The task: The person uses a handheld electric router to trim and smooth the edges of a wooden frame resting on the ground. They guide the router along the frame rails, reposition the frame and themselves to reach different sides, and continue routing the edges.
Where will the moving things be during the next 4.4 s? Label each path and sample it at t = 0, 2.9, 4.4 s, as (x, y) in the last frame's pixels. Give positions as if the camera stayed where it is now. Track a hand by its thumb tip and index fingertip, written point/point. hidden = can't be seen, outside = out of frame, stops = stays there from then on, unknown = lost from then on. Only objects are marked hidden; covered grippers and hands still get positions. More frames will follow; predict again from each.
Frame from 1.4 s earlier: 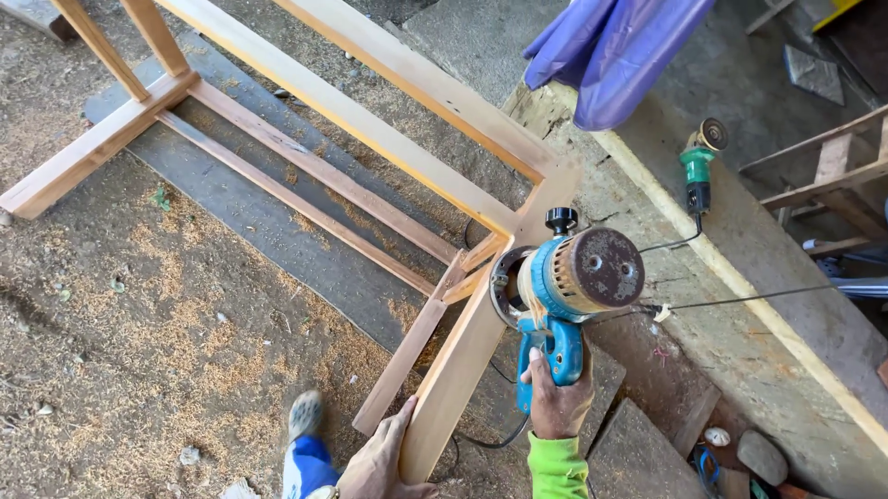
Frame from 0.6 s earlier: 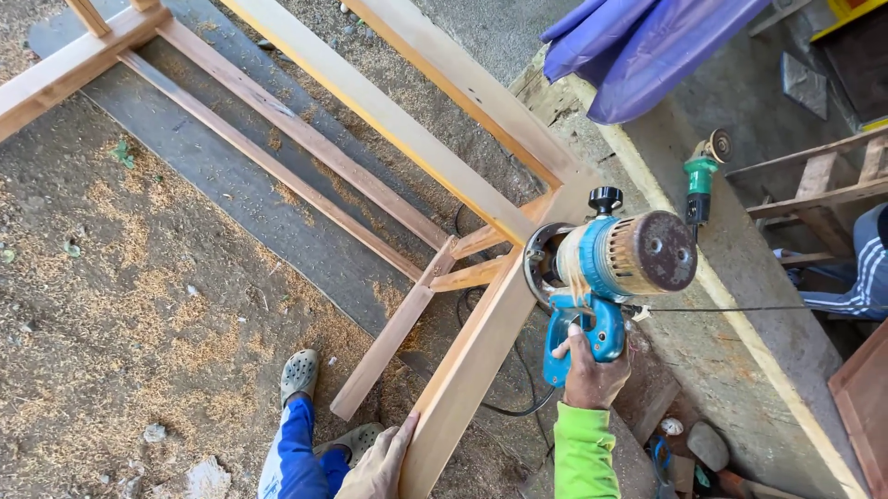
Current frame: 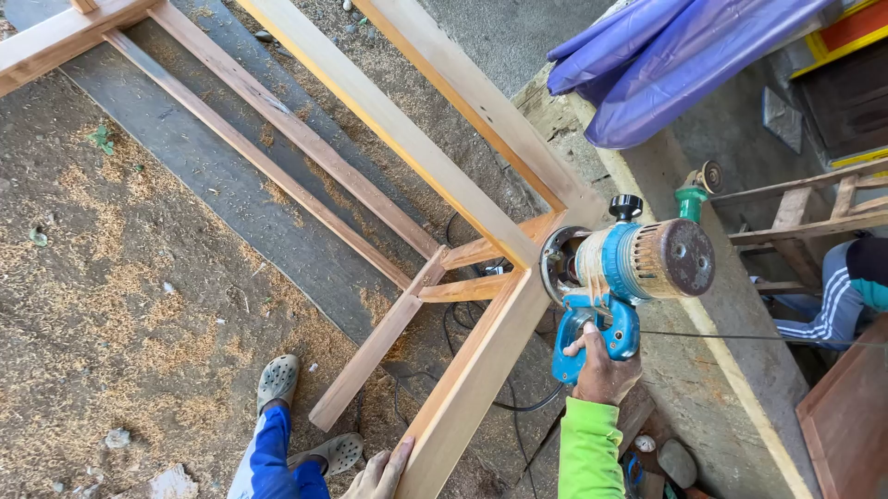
blue electric router: (627, 270) (666, 352) (786, 495)
wooden frame: (395, 132) (356, 98) (413, 204)
left hand: (409, 479)/(406, 436) (386, 455)/(387, 425) outside/(374, 406)
right hand: (590, 326)/(602, 304) (629, 409)/(648, 390) outside

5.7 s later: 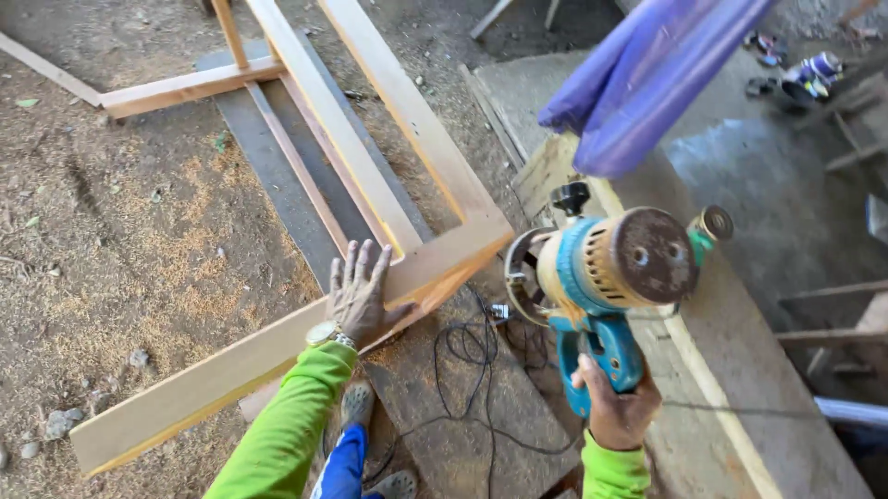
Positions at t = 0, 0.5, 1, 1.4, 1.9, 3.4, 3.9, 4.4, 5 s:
blue electric router: (599, 274) (460, 180) (455, 163) (452, 165) (456, 162) (464, 174) (470, 181) (474, 193) (484, 207)
wooden frame: (340, 146) (314, 127) stops
left hand: (414, 310)/(385, 246) (421, 246)/(393, 199) (410, 208)/(408, 194) (410, 206)/(409, 195) (412, 205)/(411, 194) (418, 211)/(419, 201) (419, 217)/(423, 205) (424, 230)/(429, 216) (433, 242)/(435, 231)
right hand: (587, 360)/(598, 346) (479, 247)/(486, 224) (477, 224)/(481, 205) (480, 222)/(478, 197) (485, 220)/(485, 205) (484, 237)/(488, 214) (483, 246)/(489, 222) (487, 259)/(495, 237) (492, 271)/(498, 254)

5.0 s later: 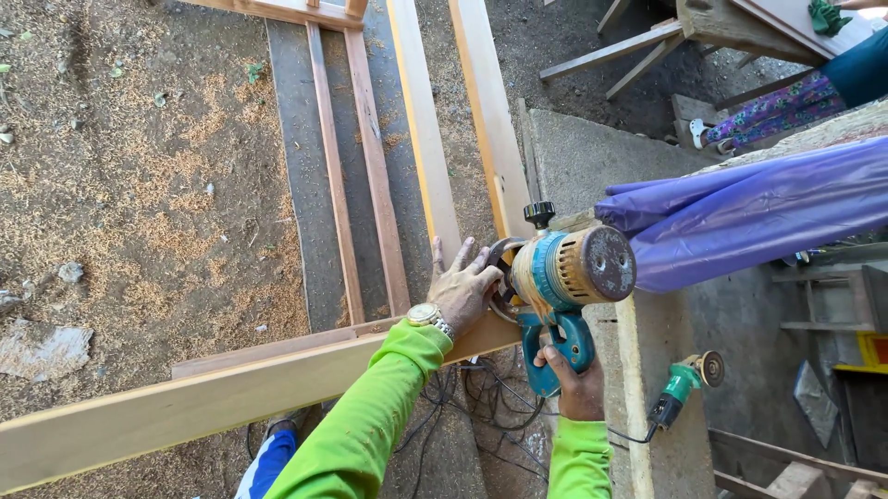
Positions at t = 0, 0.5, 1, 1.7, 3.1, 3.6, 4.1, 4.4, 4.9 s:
blue electric router: (562, 277) (563, 284) (564, 287) (558, 289) (515, 285) (512, 277) (503, 254) (499, 236) (479, 180)
left hand: (493, 288)/(499, 276) (495, 290)/(497, 282) (491, 291)/(497, 283) (497, 300)/(494, 287) (453, 300)/(456, 289) (446, 295)/(454, 280) (442, 270)/(445, 257) (439, 252)/(443, 238) (423, 202)/(425, 191)
right hand: (548, 348)/(555, 328) (547, 357)/(554, 334) (546, 359)/(552, 339) (541, 363)/(548, 347) (507, 361)/(516, 337) (505, 349)/(513, 330) (497, 325)/(507, 301) (495, 305)/(506, 282) (476, 249)/(488, 229)

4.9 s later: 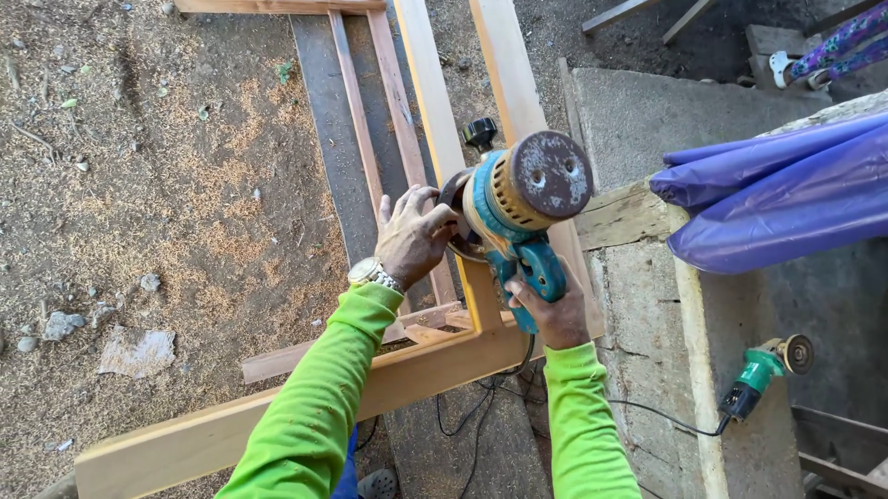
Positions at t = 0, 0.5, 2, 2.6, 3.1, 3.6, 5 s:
blue electric router: (511, 205) (500, 157) hidden hidden outside outside (572, 329)
wooden frame: (433, 97) (433, 97) (440, 114) (389, 98) (410, 132) (434, 119) (422, 158)
left hand: (451, 233)/(452, 223) (435, 197)/(439, 176) (390, 295)/(410, 281) (313, 284)/(339, 269) (353, 300)/(361, 284) (385, 293)/(406, 287) (448, 280)/(457, 270)
right hand: (513, 283)/(525, 258) (496, 241)/(507, 223) unknown

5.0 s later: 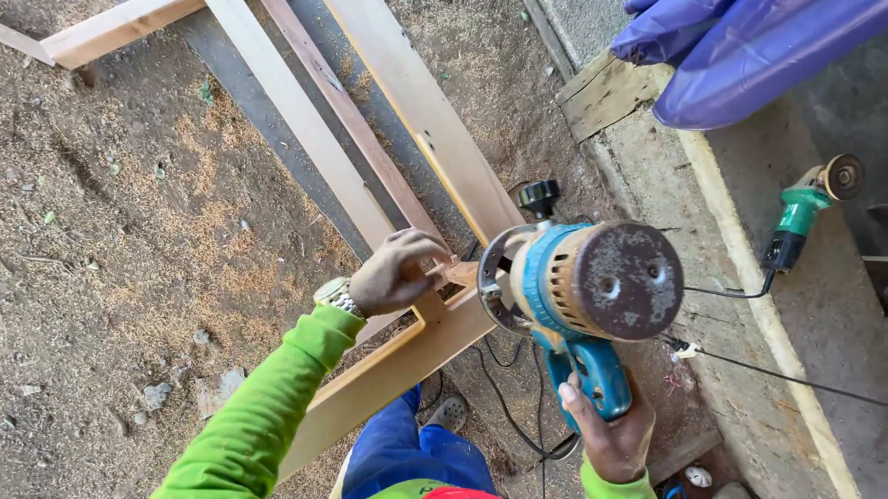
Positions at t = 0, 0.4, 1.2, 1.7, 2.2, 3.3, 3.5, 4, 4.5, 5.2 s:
blue electric router: (576, 291) (525, 286) (535, 274) (538, 286) (532, 277) (515, 261) (501, 257) (471, 201) (432, 164) (420, 133)
left hand: (439, 290)/(444, 277) (442, 317)/(447, 275) (478, 297)/(475, 285) (478, 305)/(471, 295) (476, 299)/(466, 291) (462, 301)/(459, 291) (456, 293)/(452, 284) (429, 247)/(422, 237) (404, 210)/(392, 201) (394, 194)/(382, 186)
right hand: (569, 389)/(583, 366) (533, 377)/(544, 363) (551, 357)/(575, 305) (548, 365)/(567, 322) (543, 355)/(560, 312) (534, 329)/(543, 295) (526, 320)/(535, 283) (502, 275)/(507, 236) (476, 234)/(475, 187) (475, 205)/(468, 158)

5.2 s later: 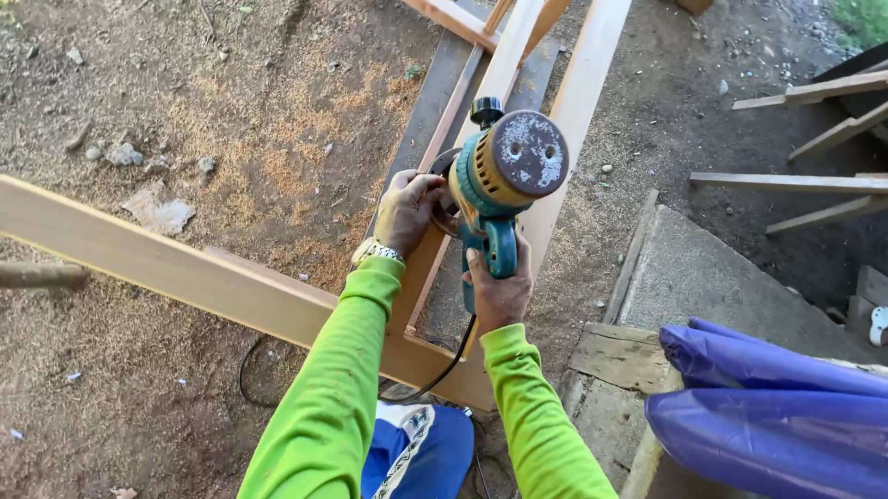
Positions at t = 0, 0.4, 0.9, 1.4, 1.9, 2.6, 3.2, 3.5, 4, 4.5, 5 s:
blue electric router: (497, 177) (497, 175) (490, 166) (495, 165) (492, 154) (487, 144) (495, 132) (496, 117) (507, 90) (513, 62) (516, 38)
left hand: (438, 192)/(438, 180) (438, 190)/(438, 179) (436, 186)/(436, 173) (438, 182)/(434, 168) (435, 178)/(431, 162) (431, 171)/(430, 157) (443, 161)/(440, 145) (446, 150)/(444, 136) (456, 122)/(453, 111) (461, 95)/(458, 84) (467, 68)/(464, 56)
right hand: (472, 252)/(503, 223) (478, 249)/(503, 218) (476, 240)/(506, 205) (478, 235)/(505, 200) (479, 227)/(504, 194) (482, 215)/(500, 188) (492, 202)/(513, 164) (499, 190)/(518, 151) (506, 163)/(527, 126) (512, 135)/(532, 99) (516, 108)/(537, 71)

